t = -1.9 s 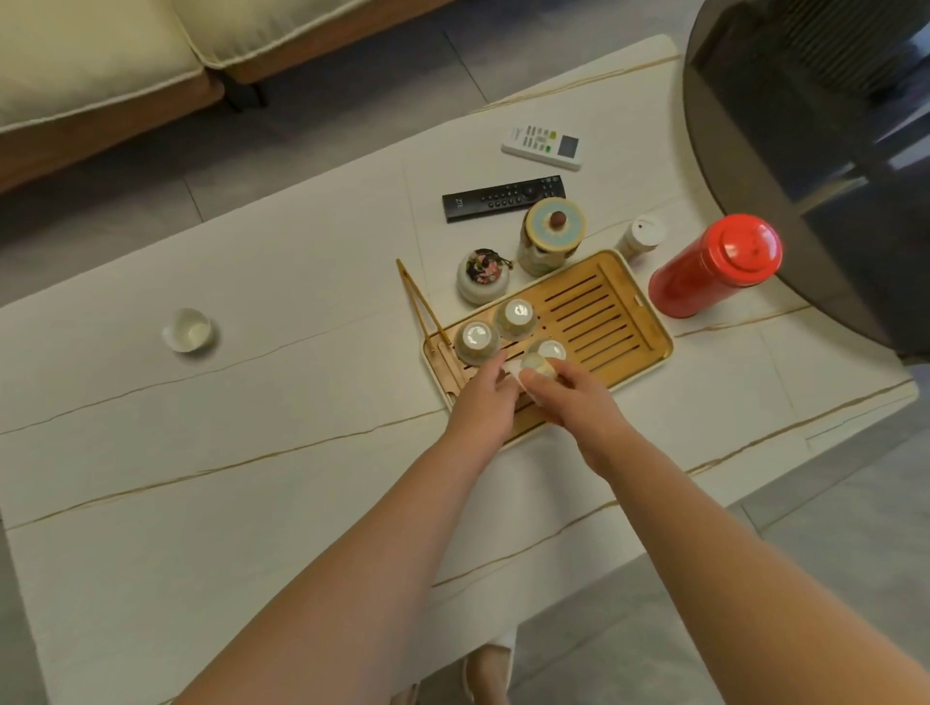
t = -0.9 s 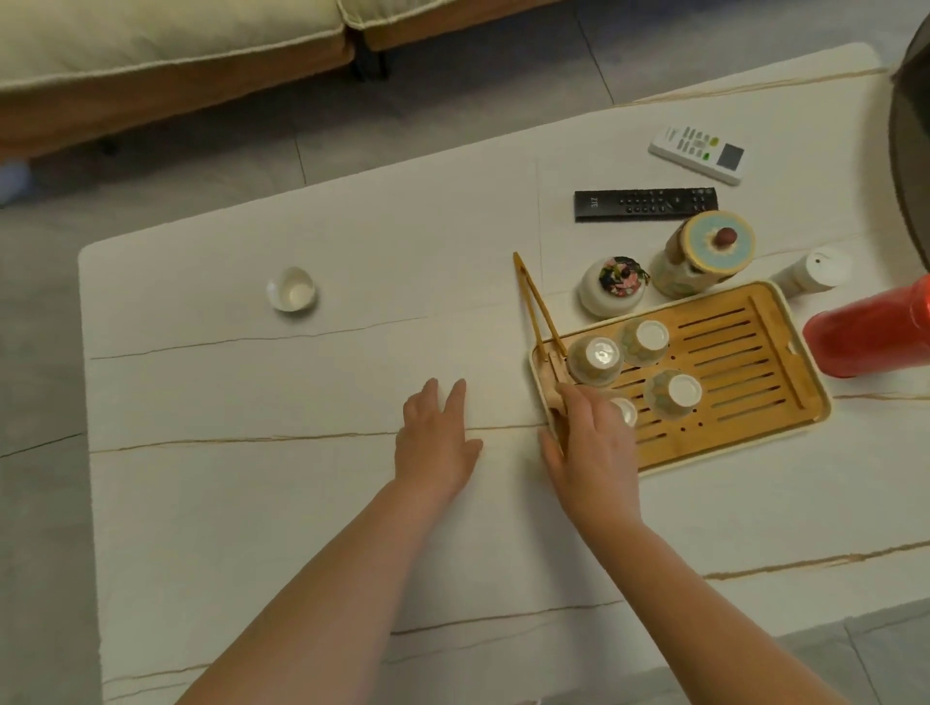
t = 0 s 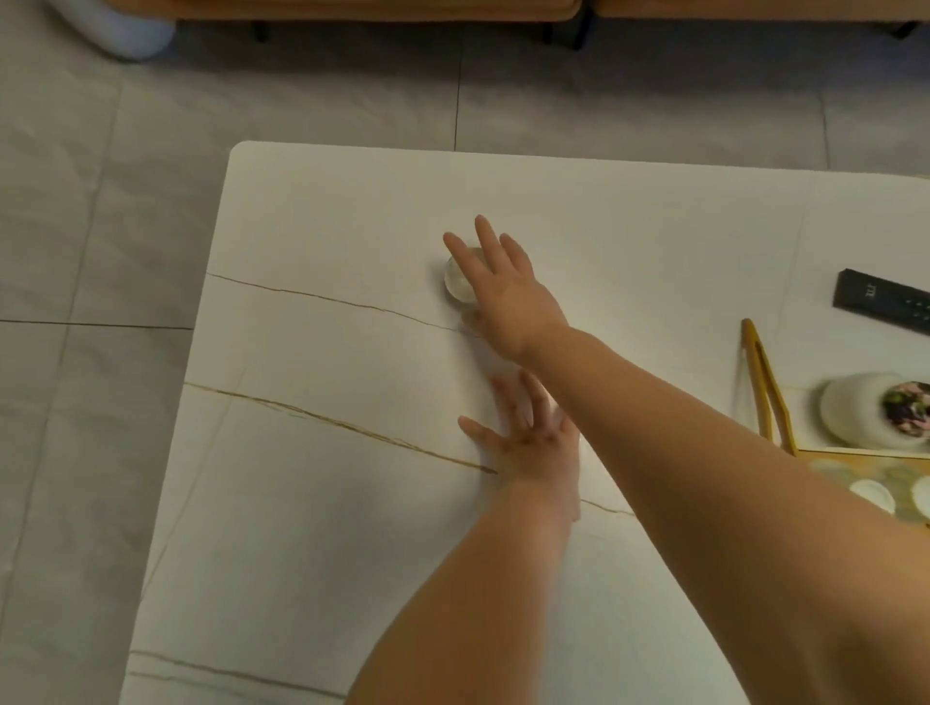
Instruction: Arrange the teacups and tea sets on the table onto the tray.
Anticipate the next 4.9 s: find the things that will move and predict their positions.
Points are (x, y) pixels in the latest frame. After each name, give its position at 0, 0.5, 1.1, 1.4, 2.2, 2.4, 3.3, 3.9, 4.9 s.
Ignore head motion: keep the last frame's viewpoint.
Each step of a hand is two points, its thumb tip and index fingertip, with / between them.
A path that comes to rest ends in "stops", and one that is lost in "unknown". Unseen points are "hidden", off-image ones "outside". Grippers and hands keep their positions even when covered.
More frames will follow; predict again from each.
small patterned teacup: (464, 276) (539, 285) (875, 466) outside outside (928, 568) outside stops
bamboo tea tongs: (766, 385) (766, 385) (766, 385) (766, 385) (766, 385) (766, 385) (760, 382) (796, 390) (772, 509)
left hand: (557, 487)/(543, 395) (564, 504)/(558, 381) (660, 544)/(654, 441) (852, 657)/(820, 534) (793, 636)/(809, 536) (768, 623)/(811, 536) (632, 585)/(652, 486) (612, 581)/(650, 487) (751, 587)/(801, 523)
right hand: (477, 304)/(453, 229) (528, 308)/(522, 258) (848, 484)/(906, 420) outside (919, 581)/outside (915, 582)/outside (792, 449)/(803, 445) (817, 481)/(806, 463) (818, 625)/(807, 619)

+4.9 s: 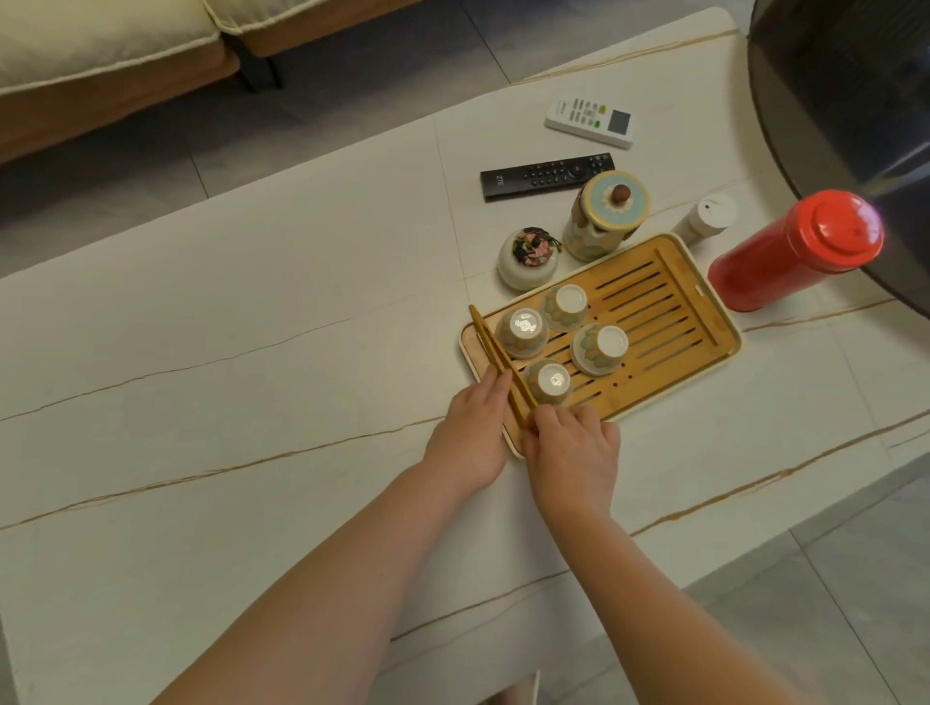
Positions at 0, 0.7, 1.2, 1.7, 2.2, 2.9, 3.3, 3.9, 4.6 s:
bamboo tea tongs: (500, 363) (506, 390) (517, 364) stops
teapot with blue and yellow lid: (606, 214) (606, 214) (606, 214) (606, 214) (613, 206) (663, 201) (679, 252) (687, 253) (706, 236)
left hand: (492, 423)/(506, 361) (487, 456)/(503, 395) (540, 485)/(522, 454) (626, 391)/(614, 395) (623, 195)/(577, 186) (643, 204)/(623, 188) (661, 256)/(636, 240) (662, 265)/(633, 231) (527, 219)/(502, 205)
right hand: (534, 422)/(533, 423) (552, 444)/(538, 427) (632, 444)/(625, 394) (717, 338)/(686, 311) (629, 182)/(638, 164) (693, 191)/(668, 182) (708, 242)/(685, 227) (709, 243)/(694, 212) (562, 200)/(550, 180)

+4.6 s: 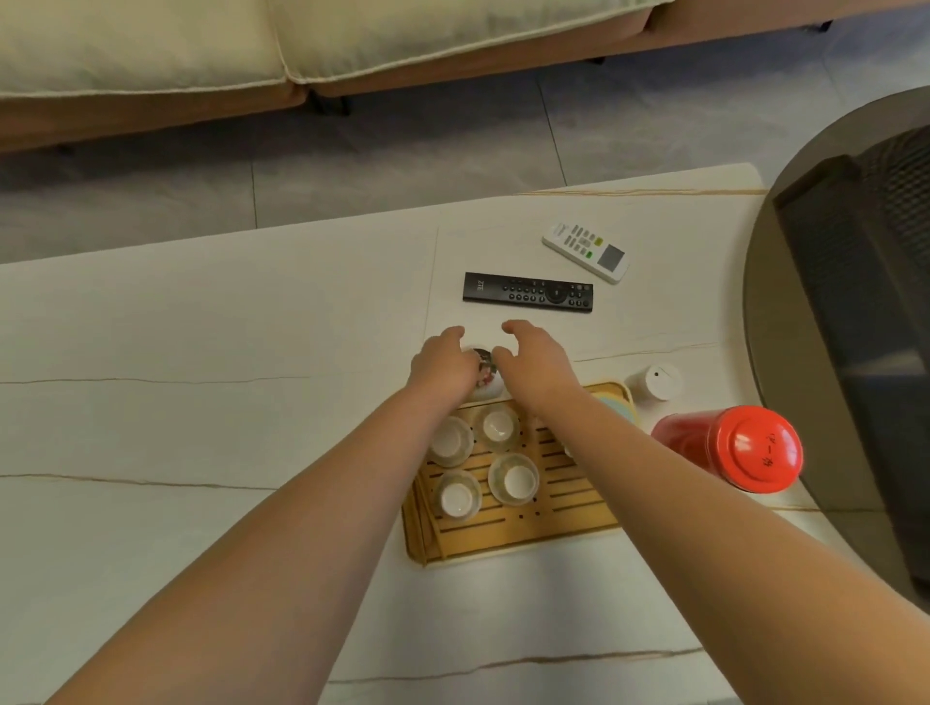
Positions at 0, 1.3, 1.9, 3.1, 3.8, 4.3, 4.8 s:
small patterned teacup: (456, 496) (456, 496) (456, 496) hidden (458, 496) (441, 495) (437, 494)
bamboo tea tongs: (426, 512) (426, 512) (426, 512) (426, 512) (416, 470) (410, 491) (406, 491)
teapot with blue and yellow lid: (616, 411) (616, 411) (616, 411) (616, 411) (601, 428) (591, 436) (597, 435)
white jar with floral lid: (484, 371) (525, 384) (613, 521) (603, 501) (598, 493) (584, 502) (588, 505)
left hand: (468, 350)/(458, 323) (519, 358)/(499, 343) (611, 515)/(606, 498) (496, 477)/(474, 442) (440, 462)/(395, 470) (394, 447)/(391, 458) (390, 450)/(384, 456)
right hand: (502, 345)/(505, 316) (552, 363)/(541, 363) (638, 517)/(626, 510) (642, 463)/(655, 441) (611, 456)/(621, 433) (618, 469)/(609, 457) (610, 467)/(612, 449)

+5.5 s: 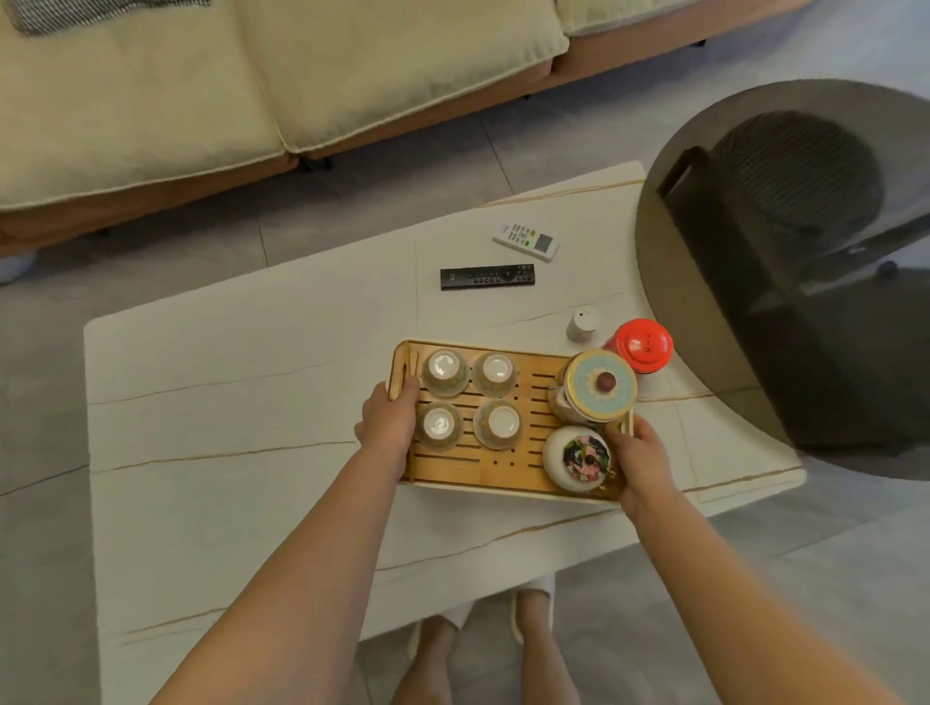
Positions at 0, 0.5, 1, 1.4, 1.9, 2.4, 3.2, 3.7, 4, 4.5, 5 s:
small patterned teacup: (439, 424) (558, 484) outside outside outside outside outside outside outside outside outside
small patterned teacup: (500, 423) (645, 531) outside outside outside outside outside outside outside outside outside
small patterned teacup: (445, 371) (607, 430) outside outside outside outside outside outside outside outside outside
small patterned teacup: (496, 372) (677, 469) outside outside outside outside outside outside outside outside outside
small patterned teacup: (485, 427) (626, 536) outside outside outside outside outside outside outside outside outside
bamboo tea tongs: (410, 381) (596, 462) outside outside outside outside outside outside outside outside outside
teapot with blue and yellow lid: (596, 388) (826, 571) outside outside outside outside outside outside outside outside outside
white jar with floral lid: (577, 458) (721, 626) outside outside outside outside outside outside outside outside outside
left hand: (406, 372)/(394, 387) (551, 393)/(511, 387) outside/(844, 655) outside outside outside outside outside outside outside outside
right hand: (607, 423)/(605, 412) (785, 616)/(795, 592) outside outside outside outside outside outside outside outside outside

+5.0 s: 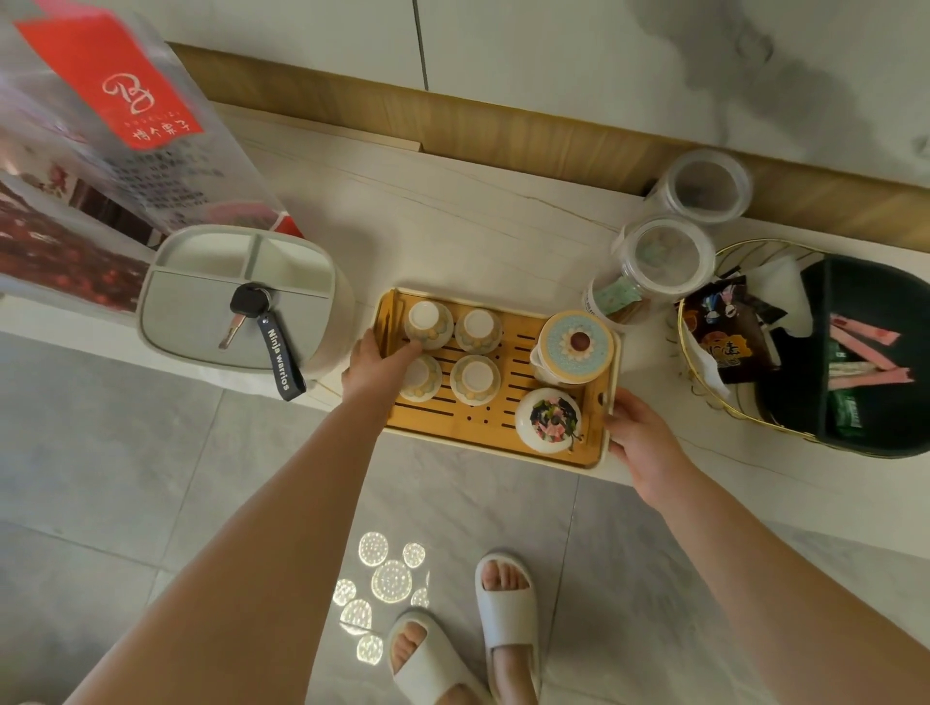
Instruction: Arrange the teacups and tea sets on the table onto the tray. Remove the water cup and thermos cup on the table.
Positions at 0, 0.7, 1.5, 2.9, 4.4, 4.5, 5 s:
bamboo tea tongs: (392, 331) (355, 384) stops
left hand: (416, 339)/(374, 330) (401, 644)/(392, 589) unknown
right hand: (590, 415)/(584, 391) (492, 618)/(499, 534) unknown

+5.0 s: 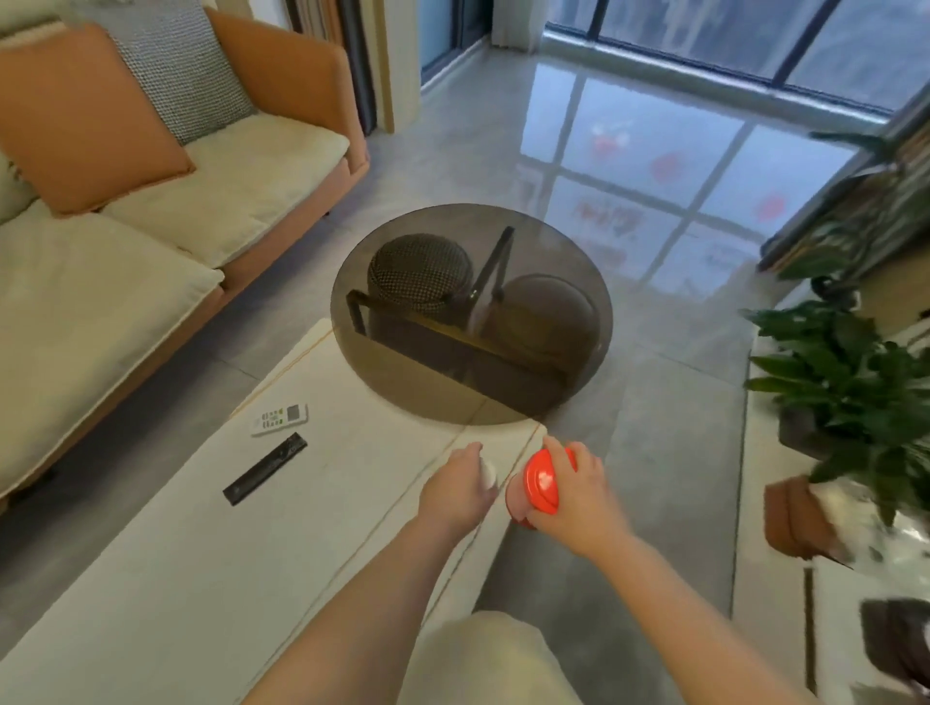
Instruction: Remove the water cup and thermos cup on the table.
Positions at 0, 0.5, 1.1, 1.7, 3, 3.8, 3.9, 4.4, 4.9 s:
tall red canister: (536, 487) outside outside outside outside outside outside outside outside
small white cylindrical container: (487, 474) (715, 664) outside outside outside outside outside outside outside
left hand: (501, 480)/(483, 443) (739, 683)/(723, 640) outside outside outside outside outside outside outside
right hand: (519, 500)/(546, 433) outside outside unknown

